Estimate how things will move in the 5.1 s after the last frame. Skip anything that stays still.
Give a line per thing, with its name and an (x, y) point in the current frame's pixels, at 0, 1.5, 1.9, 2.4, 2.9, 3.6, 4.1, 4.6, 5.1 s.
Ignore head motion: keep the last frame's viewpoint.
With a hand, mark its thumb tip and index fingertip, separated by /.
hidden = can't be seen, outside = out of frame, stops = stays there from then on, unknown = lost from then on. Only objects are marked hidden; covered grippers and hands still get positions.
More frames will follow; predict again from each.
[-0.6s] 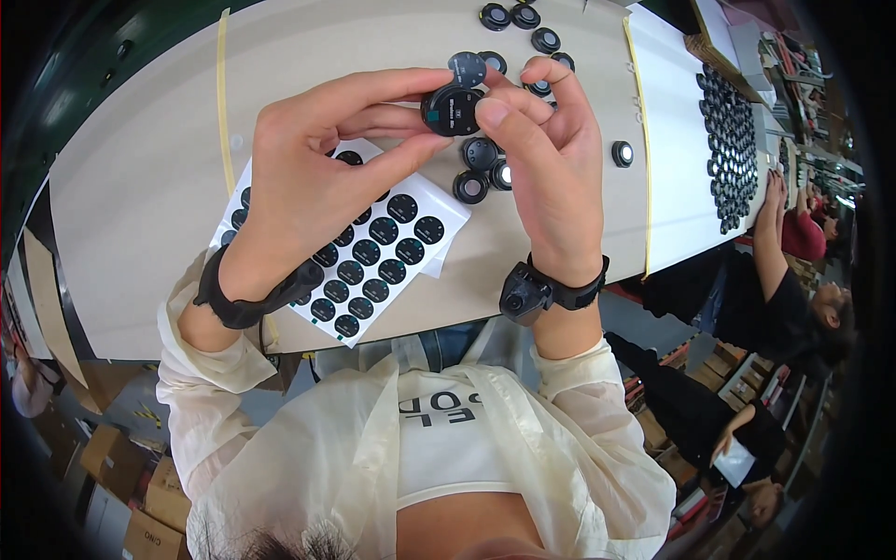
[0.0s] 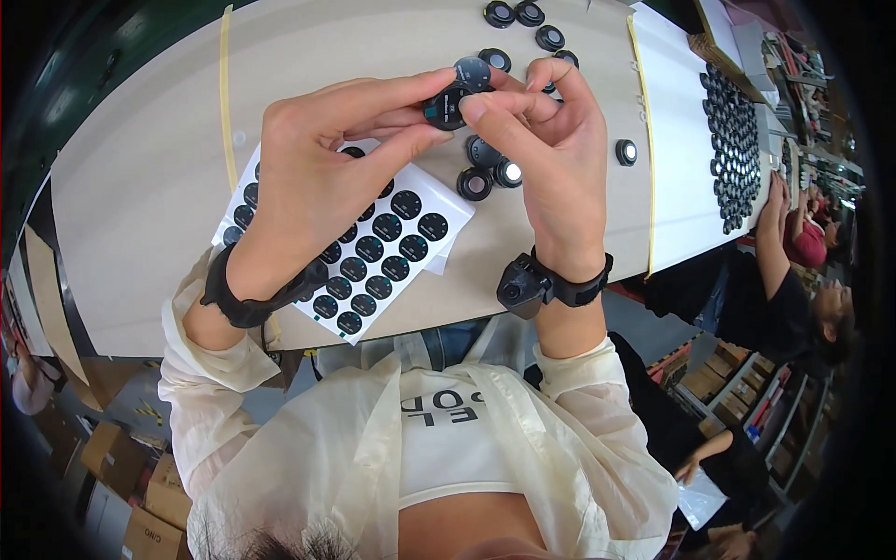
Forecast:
white sheet of round black stickers: (343, 241) (343, 241) (343, 241) (315, 236) (291, 217) (284, 199) stops
round black plastic housing: (475, 183) (475, 183) (475, 183) (475, 183) (475, 183) (458, 174) (438, 149) (443, 144) (431, 133)
round black sticker with green tab: (472, 73) (531, 69) (525, 73) (594, 80) (624, 114) (582, 154) (468, 147) (458, 143) (437, 132)
round black sticker with green tab: hidden (572, 59) (558, 61) (577, 112) (592, 167) (588, 229) (506, 225) (497, 219) (468, 214)
left hand: (421, 137)/(439, 74) outside outside (355, 263)/(353, 187) (310, 215)/(312, 138) (464, 201)/(465, 146) (437, 194)/(435, 109) (430, 186)/(430, 105) (420, 169)/(415, 99)
right hand: (473, 111)/(520, 82) (543, 73)/(624, 42) (554, 83)/(613, 46) (607, 99)/(667, 64) (634, 150)/(717, 99) (610, 155)/(652, 95) (494, 146)/(535, 83) (483, 145)/(525, 85) (462, 139)/(508, 96)

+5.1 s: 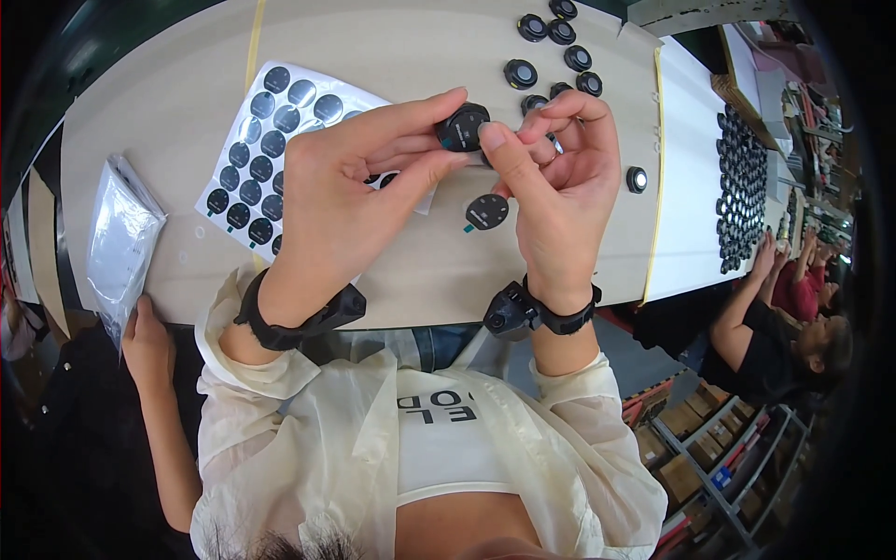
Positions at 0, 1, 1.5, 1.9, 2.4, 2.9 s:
round black plastic housing: (461, 127) (472, 132) (405, 2) hidden hidden hidden
round black plastic housing: (500, 154) (500, 154) (500, 154) (500, 154) (502, 114) (465, 139)
round black sticker with green tab: (486, 211) (498, 156) (522, 123) (608, 116) (587, 116) (574, 119)
left hand: (444, 161)/(451, 92) (444, 134)/(460, 97) (398, 13)/outside outside (491, 141)/(498, 111) (485, 147)/(487, 124)
right hand: (492, 137)/(540, 104) (514, 122)/(509, 70) (550, 108)/(580, 67) (628, 118)/(676, 112) (609, 116)/(645, 93) (598, 119)/(636, 66)

